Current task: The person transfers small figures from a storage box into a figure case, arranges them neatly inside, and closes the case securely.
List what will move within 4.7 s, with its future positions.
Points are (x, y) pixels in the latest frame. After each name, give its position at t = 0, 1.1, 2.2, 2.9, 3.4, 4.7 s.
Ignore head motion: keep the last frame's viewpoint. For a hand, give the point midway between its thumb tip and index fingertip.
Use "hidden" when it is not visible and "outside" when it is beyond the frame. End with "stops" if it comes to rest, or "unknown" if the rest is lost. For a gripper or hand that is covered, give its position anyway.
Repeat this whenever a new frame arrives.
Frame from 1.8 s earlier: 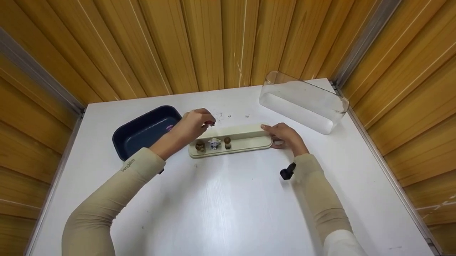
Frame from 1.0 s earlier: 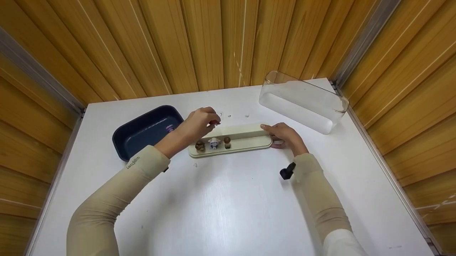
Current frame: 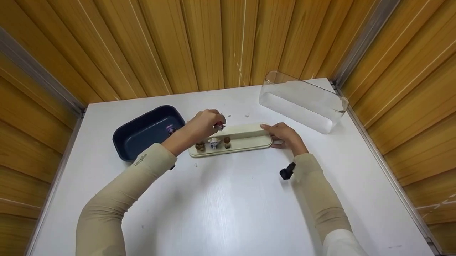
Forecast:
small red, black and white figure: (220, 126) (232, 130) (239, 135) (244, 141) hidden hidden
left hand: (227, 130) (238, 134) (245, 138) (247, 144) (250, 141) (249, 140)

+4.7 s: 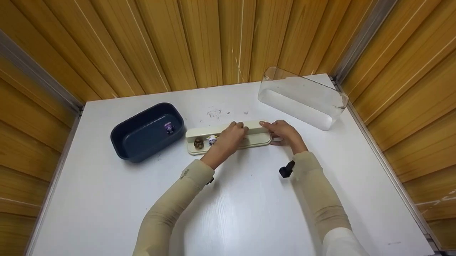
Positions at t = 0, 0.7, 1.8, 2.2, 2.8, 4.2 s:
left hand: (248, 137) (248, 136) (249, 136) (250, 135) (249, 135) (166, 121)

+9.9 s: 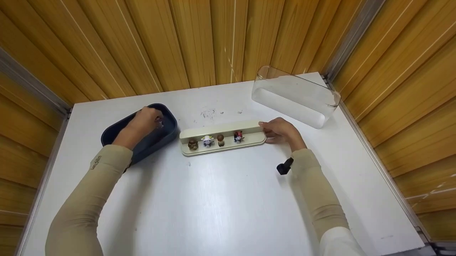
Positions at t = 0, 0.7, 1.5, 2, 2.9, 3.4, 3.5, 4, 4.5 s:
small purple figure: (160, 122) (164, 122) (171, 122) (177, 119) (189, 120) (202, 124) (204, 124) (217, 125) (233, 125)
left hand: (165, 125) (169, 126) (176, 126) (181, 123) (195, 126) (209, 128) (211, 129) (224, 131) (241, 131)

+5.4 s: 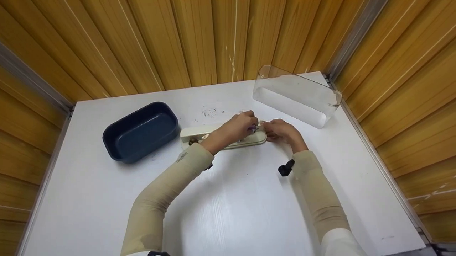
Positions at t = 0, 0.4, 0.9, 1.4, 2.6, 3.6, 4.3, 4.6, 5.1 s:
left hand: (259, 131) (261, 129) (260, 133) (260, 133) (251, 128) (207, 130) (188, 135) (185, 136) (184, 136)
right hand: (267, 128) (267, 128) (266, 128) (266, 128) (266, 128) (267, 128) (269, 126) (274, 123) (277, 124)

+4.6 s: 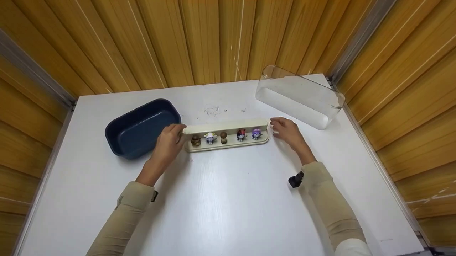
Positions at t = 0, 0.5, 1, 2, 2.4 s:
right hand: (276, 123) (279, 125) (286, 120) (308, 90) (311, 83)

